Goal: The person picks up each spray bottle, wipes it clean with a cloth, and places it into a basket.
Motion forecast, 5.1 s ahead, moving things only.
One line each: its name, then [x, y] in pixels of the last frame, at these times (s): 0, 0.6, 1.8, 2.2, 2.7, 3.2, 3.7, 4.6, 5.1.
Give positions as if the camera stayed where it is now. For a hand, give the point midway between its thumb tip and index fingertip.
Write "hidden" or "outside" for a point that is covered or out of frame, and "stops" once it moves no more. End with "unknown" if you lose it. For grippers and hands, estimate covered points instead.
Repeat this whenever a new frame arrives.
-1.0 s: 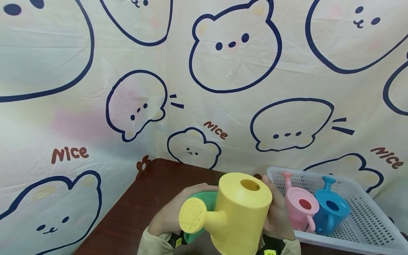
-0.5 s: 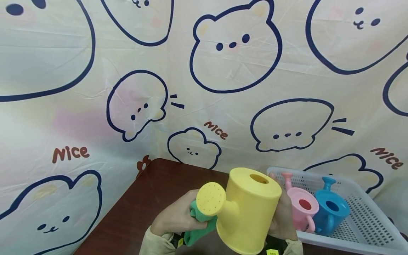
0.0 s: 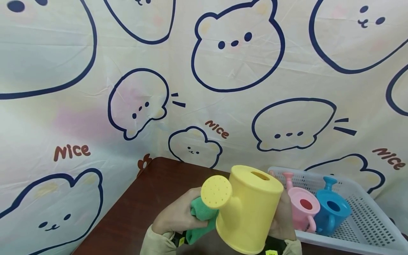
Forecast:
yellow watering can: [244, 213] [239, 217] [221, 224] [229, 220] [237, 198] [244, 180] [248, 169] [243, 177] [238, 182]
green cloth: [201, 218] [198, 202] hidden [192, 211] [196, 211] [200, 193] [199, 182] [216, 192] [209, 186]

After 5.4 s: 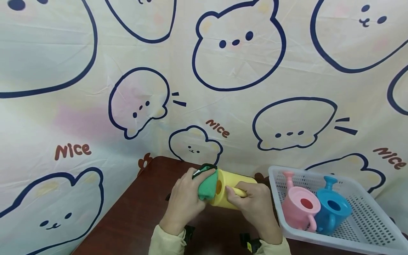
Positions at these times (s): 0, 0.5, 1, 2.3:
yellow watering can: [232, 188] [234, 192] [232, 189] [244, 175]
green cloth: [208, 183] [214, 191] [209, 184] [221, 199]
left hand: [208, 184] [217, 193] [211, 184] [227, 200]
right hand: [228, 194] [230, 189] [230, 194] [248, 181]

